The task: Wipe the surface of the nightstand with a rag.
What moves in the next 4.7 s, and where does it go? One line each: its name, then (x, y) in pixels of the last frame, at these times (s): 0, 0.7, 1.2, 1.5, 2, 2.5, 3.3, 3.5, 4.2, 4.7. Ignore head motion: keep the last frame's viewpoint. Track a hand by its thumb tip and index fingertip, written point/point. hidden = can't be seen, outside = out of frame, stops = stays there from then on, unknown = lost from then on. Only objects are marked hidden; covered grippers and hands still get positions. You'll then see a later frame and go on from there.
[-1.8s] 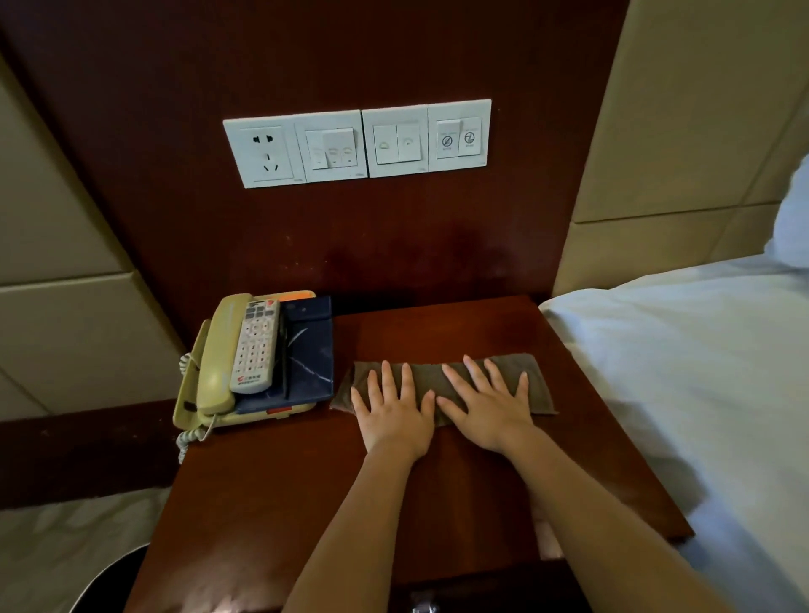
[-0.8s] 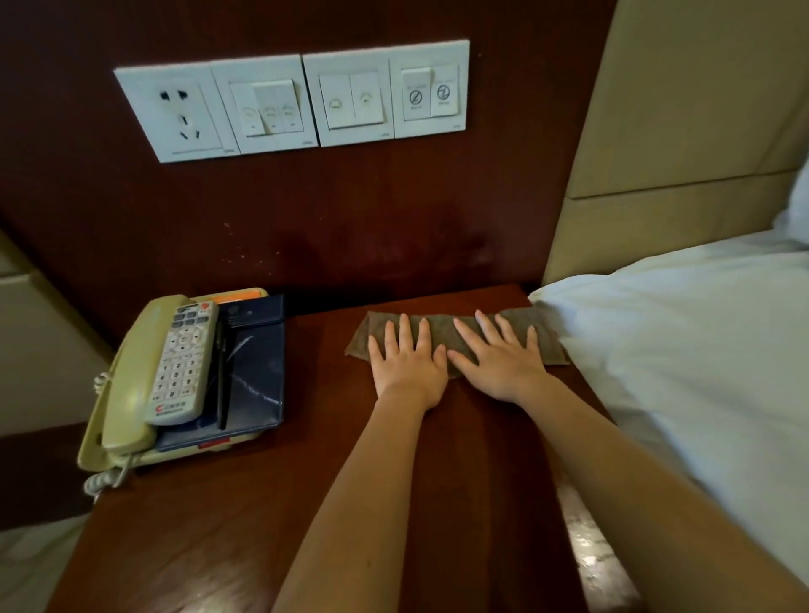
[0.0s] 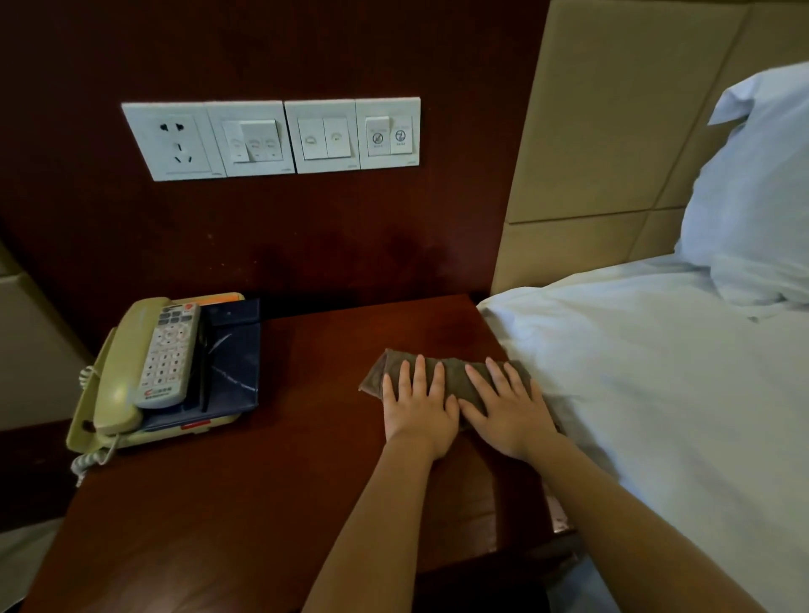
brown rag: (455, 382) (440, 302) (447, 320) (469, 375) (518, 470) (518, 477) (196, 489) (184, 505) (501, 503) (492, 496)
left hand: (452, 389)/(437, 356) (443, 309)/(437, 290) (451, 328)/(441, 306) (477, 384)/(461, 352) (528, 492)/(506, 440) (519, 504)/(501, 450) (178, 523)/(164, 471) (163, 529)/(144, 477) (493, 547)/(480, 477) (496, 543)/(464, 459)
right hand: (459, 396)/(467, 361) (450, 313)/(454, 295) (456, 333)/(465, 312) (482, 391)/(494, 359) (533, 496)/(548, 449) (525, 501)/(549, 458) (186, 520)/(217, 457) (171, 539)/(202, 475) (521, 546)/(504, 477) (505, 544)/(494, 464)

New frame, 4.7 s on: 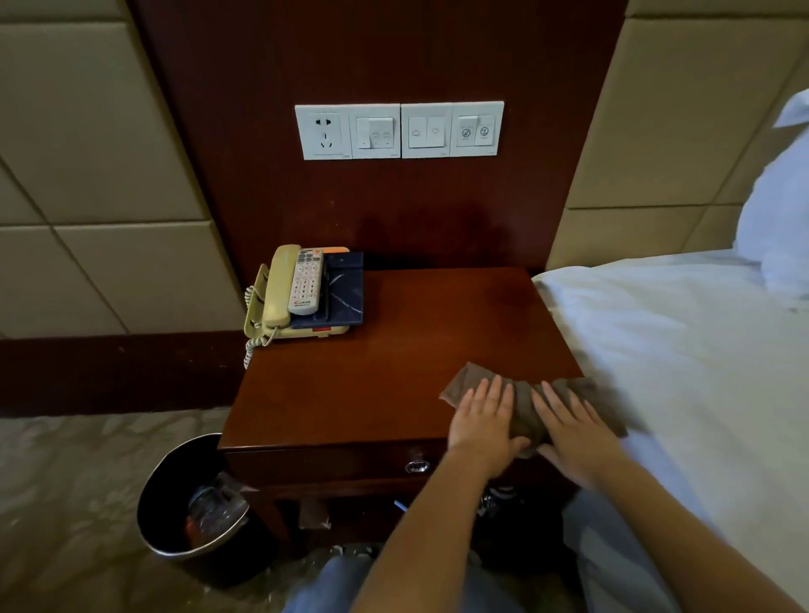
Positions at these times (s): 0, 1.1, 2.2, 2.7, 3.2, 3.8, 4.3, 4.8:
brown rag: (526, 406) (563, 380) (294, 373) (288, 388) (278, 426) (454, 429) (510, 431) (564, 427)
left hand: (525, 434)/(508, 378) (571, 399)/(562, 366) (265, 367)/(261, 369) (255, 386)/(265, 401) (244, 437)/(243, 443) (422, 418)/(388, 461) (461, 450)/(439, 421) (540, 441)/(554, 393)
right hand: (532, 439)/(531, 386) (576, 405)/(588, 379) (265, 383)/(281, 351) (245, 405)/(261, 367) (260, 463)/(245, 412) (442, 472)/(435, 404) (497, 446)/(506, 395) (570, 438)/(568, 385)

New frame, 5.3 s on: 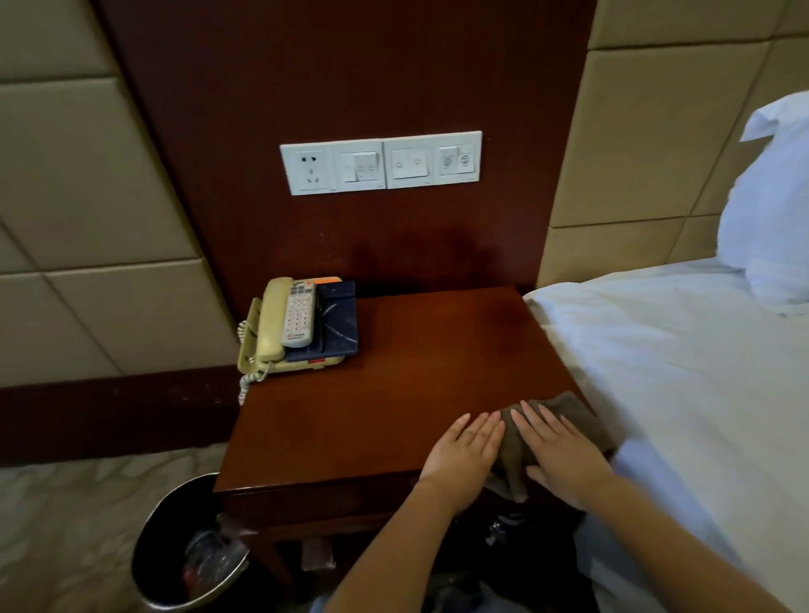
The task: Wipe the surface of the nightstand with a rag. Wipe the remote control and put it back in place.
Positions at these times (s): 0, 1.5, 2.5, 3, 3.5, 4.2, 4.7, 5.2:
brown rag: (521, 440) (365, 422) (345, 265) (338, 209) (417, 208) (222, 229) (285, 127) (255, 213)
white remote control: (298, 313) (295, 314) (336, 228) (320, 277) (336, 257) (236, 149) (275, 203) (253, 145)
left hand: (489, 463)/(502, 415) (315, 324)/(272, 322) (376, 326)/(352, 242) (370, 312)/(337, 247) (363, 330)/(322, 255) (222, 206)/(312, 204) (237, 197)/(332, 195) (196, 169)/(296, 168)
right hand: (520, 459)/(510, 403) (371, 405)/(367, 376) (337, 296)/(294, 236) (342, 211)/(308, 143) (447, 152)/(431, 138) (207, 258)/(198, 142) (267, 84)/(269, 11) (221, 221)/(213, 111)

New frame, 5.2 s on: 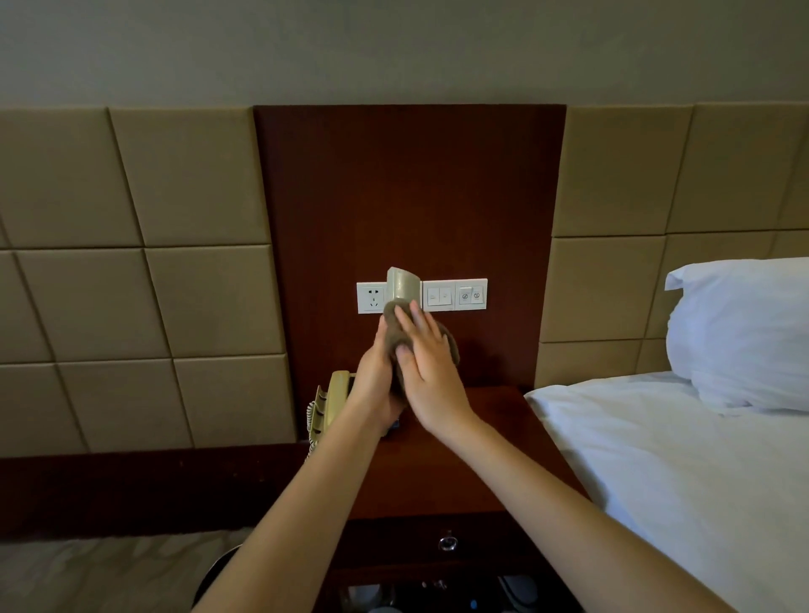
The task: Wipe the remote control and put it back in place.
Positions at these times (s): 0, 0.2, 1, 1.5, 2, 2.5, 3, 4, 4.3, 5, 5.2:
brown rag: (407, 335) (404, 334) (386, 328) (413, 301) (452, 392) (394, 338) (412, 345) (486, 511) (466, 502) stops
white remote control: (403, 310) (399, 310) (381, 305) (405, 347) (372, 342) (392, 361) (413, 374) (438, 423) (459, 406) (514, 402) (514, 400)
left hand: (391, 320)/(415, 317) (387, 314)/(416, 312) (369, 307)/(396, 310) (393, 325)/(412, 323) (352, 309)/(363, 328) (392, 324)/(420, 322) (416, 340)/(453, 348) (429, 406)/(439, 412) (450, 393)/(459, 396) (484, 414)/(471, 393) (479, 414)/(468, 395)
right hand: (398, 338)/(395, 300) (411, 313)/(402, 289) (380, 337)/(378, 301) (407, 313)/(405, 279) (462, 350)/(453, 332) (400, 345)/(398, 313) (417, 344)/(405, 316) (446, 464)/(450, 455) (455, 425)/(464, 402) (507, 410)/(524, 407) (507, 408)/(527, 402)

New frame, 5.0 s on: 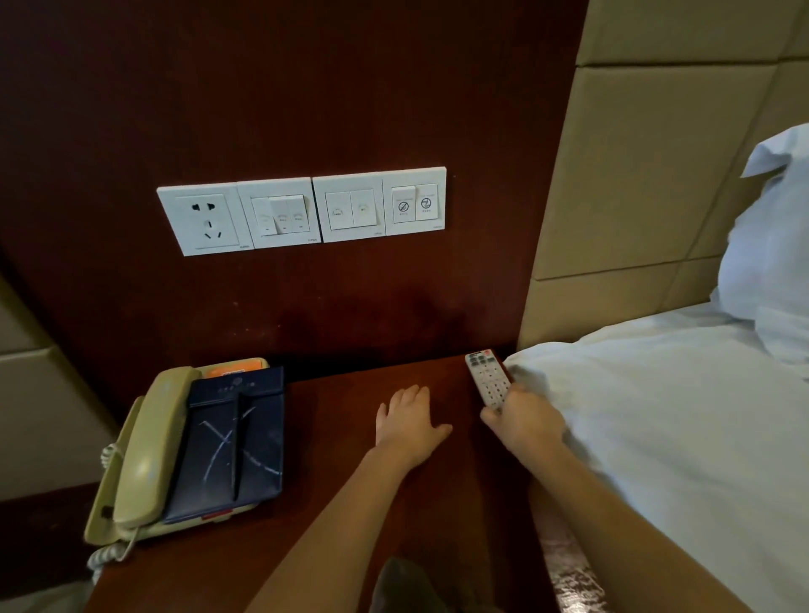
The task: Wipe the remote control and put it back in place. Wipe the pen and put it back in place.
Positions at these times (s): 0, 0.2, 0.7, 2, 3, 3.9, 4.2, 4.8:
brown rag: (411, 591) (411, 591) (411, 591) (301, 366) (74, 478) (423, 436) (209, 416) (473, 478)
black pen: (235, 445) (235, 445) (233, 426) hidden hidden hidden outside (242, 550)
left hand: (447, 419)/(423, 378) (438, 421)/(418, 382) (280, 407)/(257, 400) (195, 591)/outside unknown
right hand: (486, 405)/(511, 394) (484, 400)/(516, 384) (321, 454)/(330, 463) (203, 368)/(232, 367) unknown

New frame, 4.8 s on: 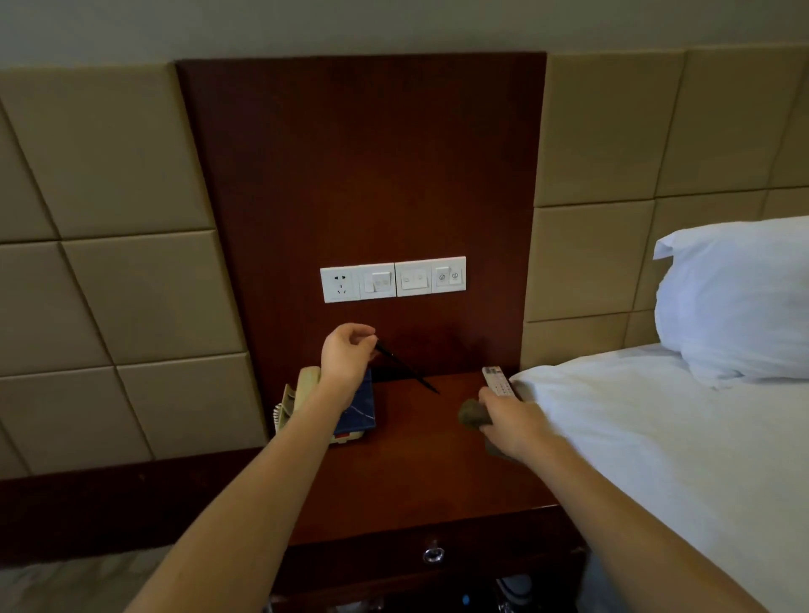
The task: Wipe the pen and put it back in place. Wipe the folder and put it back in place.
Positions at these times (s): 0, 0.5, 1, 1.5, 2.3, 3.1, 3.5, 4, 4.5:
brown rag: (480, 420) (506, 507) (506, 507) (506, 507) (507, 504) (427, 374) (416, 332) (414, 321) (431, 357)
black pen: (404, 367) (447, 403) (476, 390) (482, 381) (481, 388) hidden hidden hidden hidden
dark blue folder: (358, 407) (358, 407) (358, 407) (358, 407) (347, 401) (381, 362) (389, 322) (389, 303) (390, 316)
left hand: (368, 336)/(373, 329) (424, 377)/(428, 374) (463, 389)/(465, 391) (462, 389)/(467, 392) (366, 423)/(369, 436) (395, 395)/(396, 384) (403, 370)/(410, 351) (402, 356)/(406, 336) (408, 363)/(411, 346)
right hand: (482, 418)/(481, 402) (463, 416)/(478, 430) (482, 400)/(482, 400) (486, 395)/(487, 395) (467, 458)/(482, 451) (412, 325)/(416, 341) (393, 338)/(386, 320) (386, 328)/(375, 313) (416, 323)/(408, 300)

